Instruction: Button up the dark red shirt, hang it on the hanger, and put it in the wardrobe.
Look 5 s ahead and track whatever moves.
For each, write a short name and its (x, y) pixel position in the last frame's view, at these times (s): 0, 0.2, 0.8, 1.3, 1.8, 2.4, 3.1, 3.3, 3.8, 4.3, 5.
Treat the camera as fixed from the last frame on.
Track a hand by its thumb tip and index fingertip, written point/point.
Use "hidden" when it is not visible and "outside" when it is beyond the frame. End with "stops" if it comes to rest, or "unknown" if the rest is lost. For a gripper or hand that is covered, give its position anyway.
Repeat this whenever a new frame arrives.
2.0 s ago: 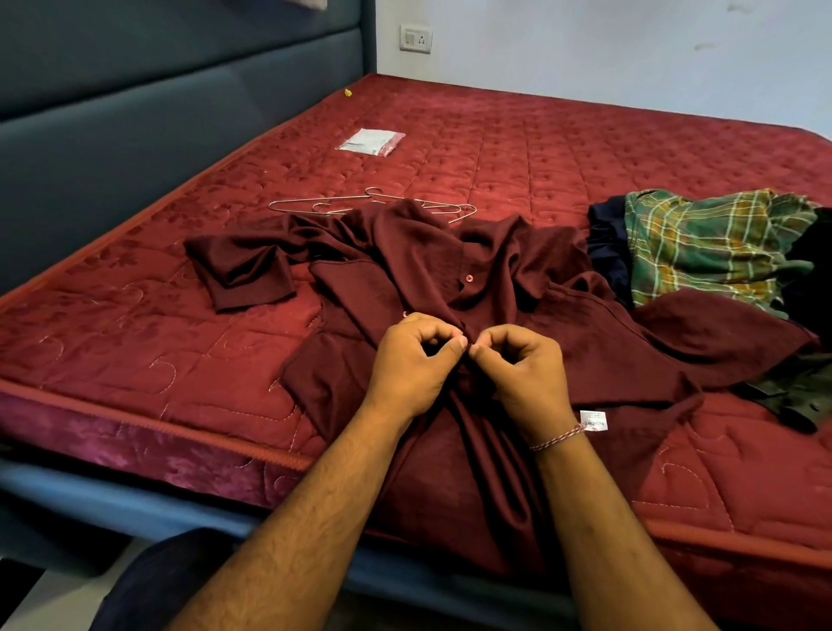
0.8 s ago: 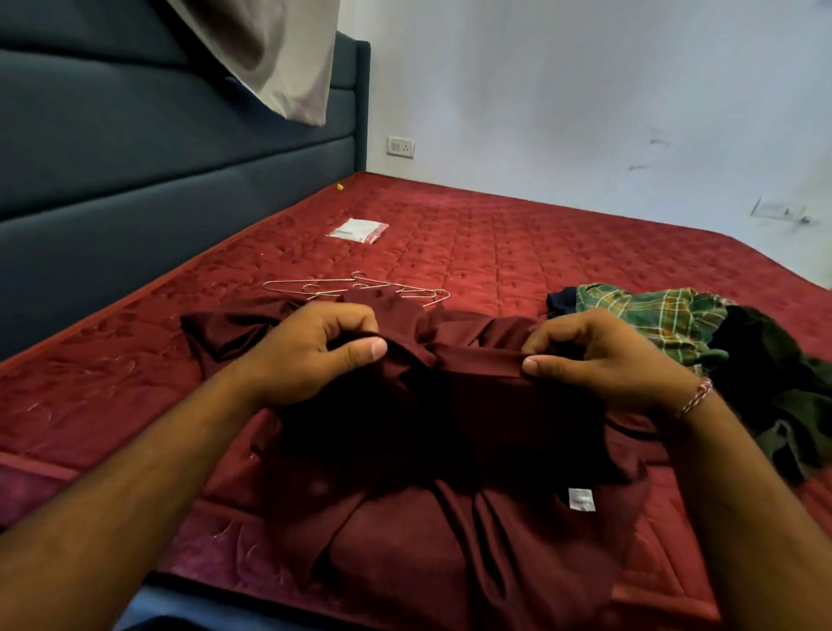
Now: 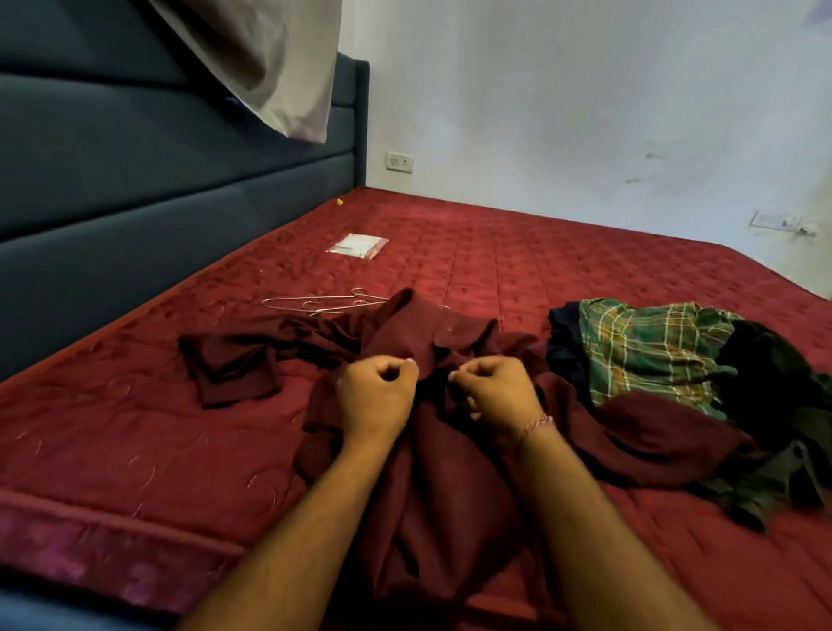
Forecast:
dark red button-up shirt: (439, 403) (431, 416) (429, 421) (429, 423) (429, 425) (426, 427) (429, 426) (428, 426) (430, 431) (417, 434) (435, 377)
left hand: (408, 359)/(413, 360) (412, 411)/(410, 396) (425, 423)/(419, 418) (423, 419)/(420, 421) (418, 422)/(420, 420) (415, 422)/(424, 423) (421, 424)/(427, 426) (421, 426)/(428, 429) (430, 437)/(434, 449) (384, 451)/(381, 450) (389, 236)/(407, 230)
right hand: (456, 370)/(461, 381) (445, 416)/(449, 423) (435, 427)/(442, 430) (434, 428)/(438, 426) (434, 427)/(433, 424) (426, 433)/(429, 421) (435, 436)/(438, 437) (437, 439)/(438, 439) (438, 441)/(448, 437) (434, 458)/(437, 455) (503, 275)/(511, 284)

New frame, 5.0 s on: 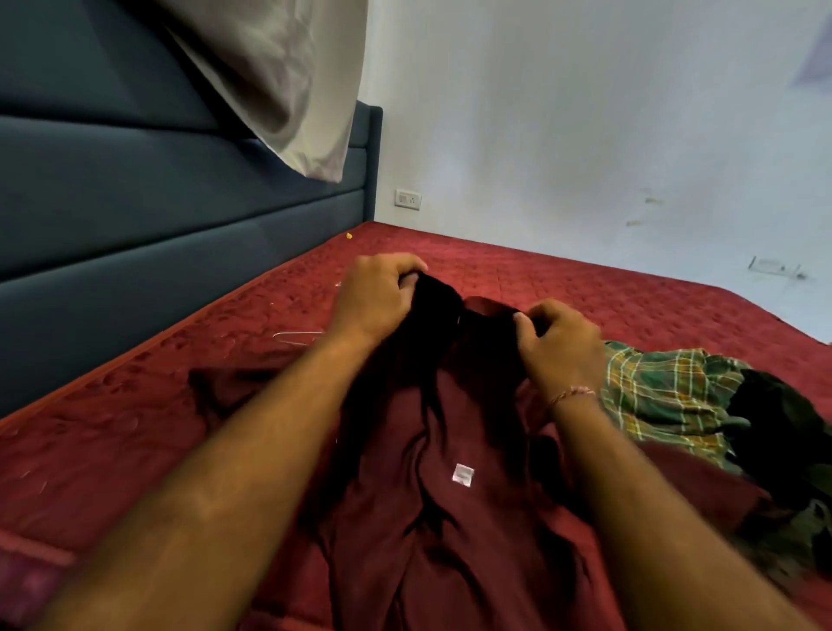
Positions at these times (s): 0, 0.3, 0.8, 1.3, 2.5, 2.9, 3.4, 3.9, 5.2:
dark red button-up shirt: (449, 423) (435, 459) (438, 469) (436, 472) (434, 470) (426, 473) (430, 482) (426, 481) (449, 477)
left hand: (407, 281)/(424, 276) (420, 436)/(421, 422) (432, 462)/(432, 452) (428, 457)/(428, 460) (423, 457)/(433, 474) (415, 459)/(418, 485) (413, 476)/(411, 495) (416, 463)/(421, 478) (377, 453)/(387, 447)
right hand: (517, 323)/(525, 331) (443, 446)/(447, 454) (442, 463)/(447, 464) (441, 462)/(446, 460) (425, 472)/(423, 458) (419, 477)/(418, 465) (425, 483)/(424, 481) (426, 479)/(427, 468) (530, 473)/(526, 464)

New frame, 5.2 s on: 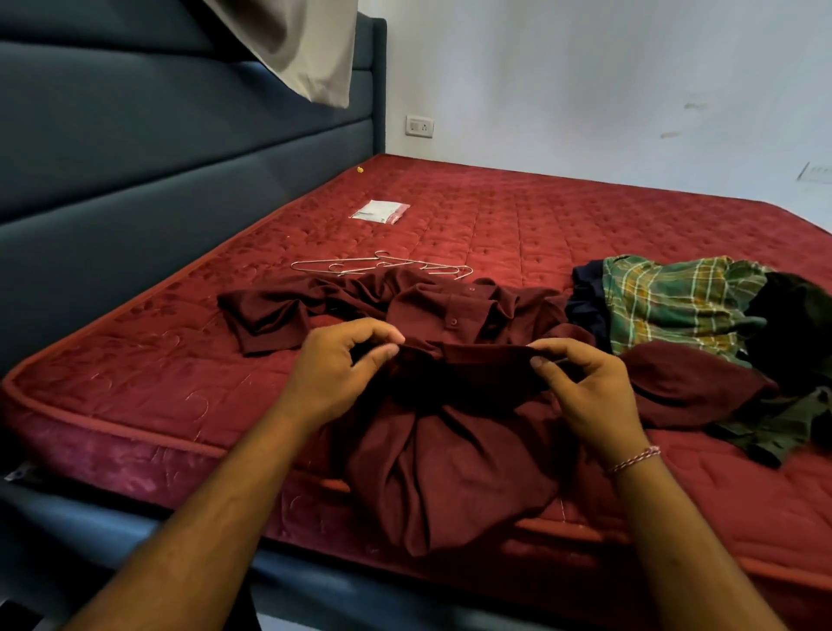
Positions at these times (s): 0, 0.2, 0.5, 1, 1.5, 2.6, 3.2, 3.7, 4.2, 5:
dark red button-up shirt: (455, 364) (450, 375) (465, 376) (444, 407) (446, 412) (454, 399) (442, 399) stops
metal wire hanger: hidden hidden hidden hidden hidden (459, 263) (404, 149) (387, 221) (451, 232) (446, 257)
left hand: (388, 345)/(397, 338) (400, 374)/(405, 371) (446, 389)/(447, 379) (423, 365)/(428, 346) (396, 321)/(401, 321) (429, 308)/(448, 305) (428, 169)/(440, 195) (401, 194)/(394, 213) (347, 199)/(345, 197) (342, 227)/(354, 239)
right hand: (532, 361)/(527, 351) (511, 435)/(502, 426) (504, 340)/(500, 338) (466, 361)/(473, 349) (475, 351)/(477, 334) (545, 341)/(545, 345) (501, 258)/(508, 248) (470, 280)/(467, 315) (546, 235)/(544, 263) (523, 283)/(517, 266)

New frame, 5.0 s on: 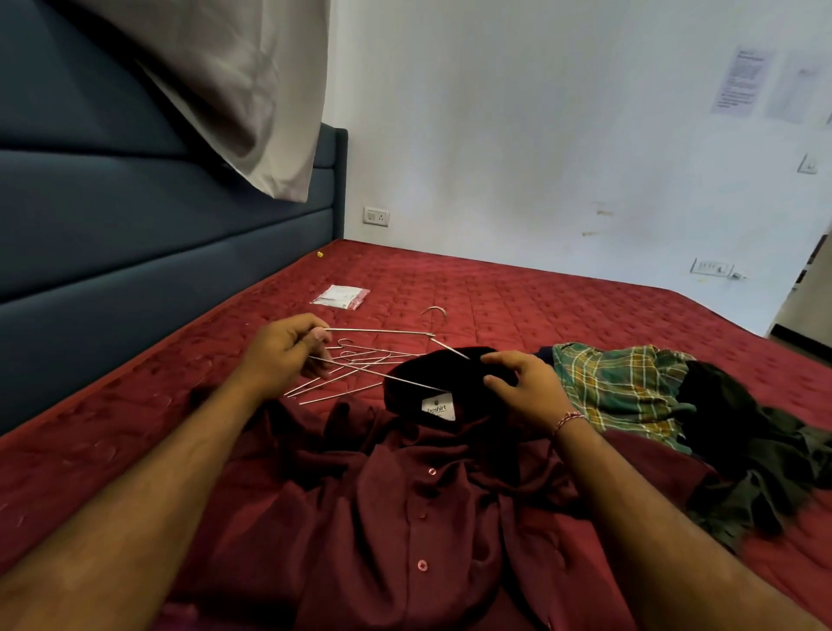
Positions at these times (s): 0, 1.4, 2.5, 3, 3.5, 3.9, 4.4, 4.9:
dark red button-up shirt: (422, 507) (450, 504) (448, 523) (451, 518) (449, 518) stops
metal wire hanger: (419, 359) (500, 394) (452, 425) stops
left hand: (316, 330)/(329, 344) (391, 350)/(390, 355) (434, 418)/(433, 404) (446, 424)/(443, 419) (451, 431)/(447, 433) (449, 434)/(447, 435) (446, 432)/(449, 438) (445, 433)/(447, 442)
right hand: (490, 381)/(483, 364) (531, 394)/(525, 405) (493, 428)/(495, 433) (469, 432)/(474, 433) (456, 440)/(458, 442) (452, 442)/(456, 438) stops

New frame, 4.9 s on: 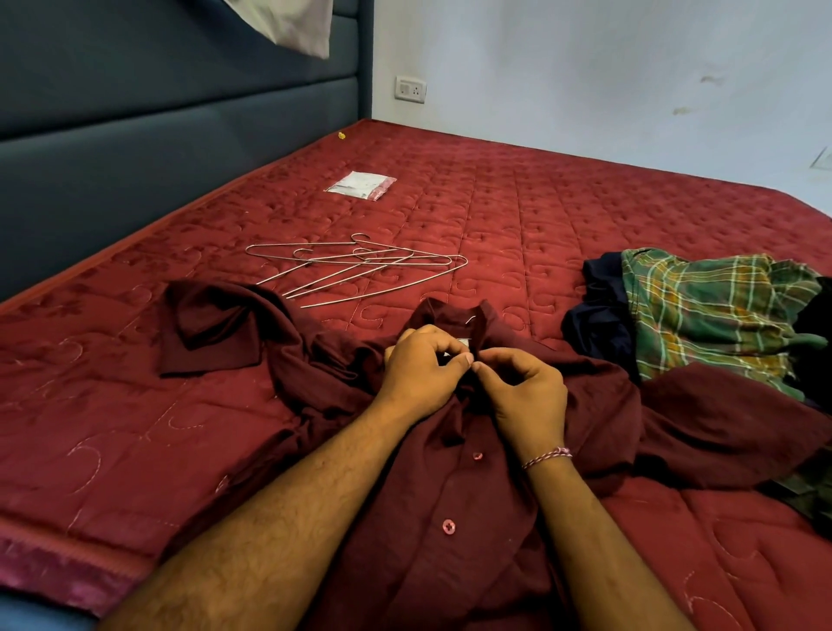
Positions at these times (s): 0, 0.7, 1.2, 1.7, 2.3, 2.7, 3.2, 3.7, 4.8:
left hand: (470, 354)/(471, 365) (457, 359)/(459, 371) (471, 355)/(478, 354) (468, 371)/(465, 362) (485, 352)/(477, 331) (459, 312)/(433, 318) (437, 310)/(434, 317) (431, 315)/(424, 312) (424, 343)/(412, 335)
right hand: (475, 365)/(480, 356) (469, 378)/(476, 376) (484, 370)/(500, 377) (486, 377)/(489, 381) (503, 334)/(505, 334) (532, 326)/(519, 337) (523, 342)/(522, 350) (528, 345)/(524, 350) (466, 343)/(467, 338)

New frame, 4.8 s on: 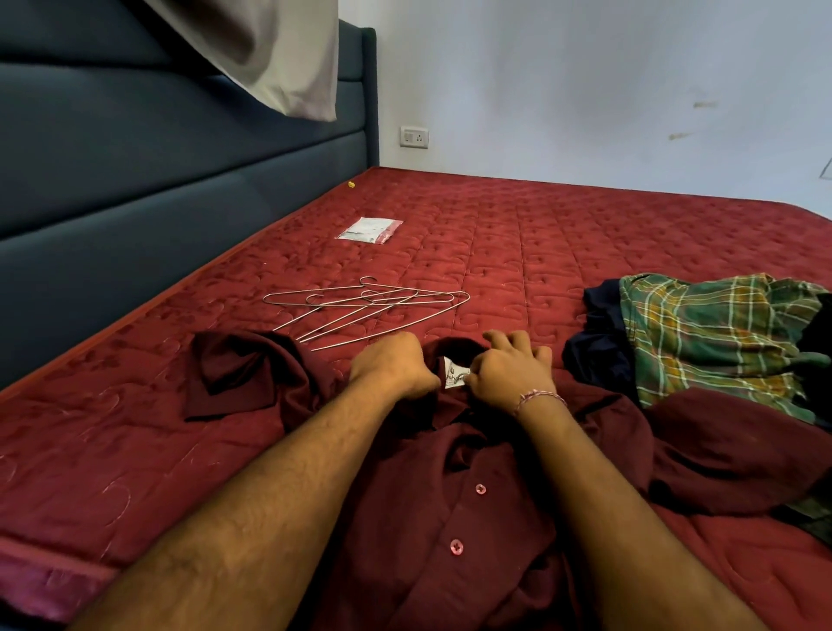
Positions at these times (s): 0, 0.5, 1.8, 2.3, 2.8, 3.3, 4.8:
dark red button-up shirt: (465, 501) (472, 425) hidden hidden hidden hidden hidden
metal wire hanger: (464, 380) (513, 247) hidden hidden hidden hidden hidden
left hand: (428, 379)/(417, 371) (429, 225)/(468, 205) unknown
right hand: (469, 377)/(470, 372) (520, 228)/(528, 231) unknown

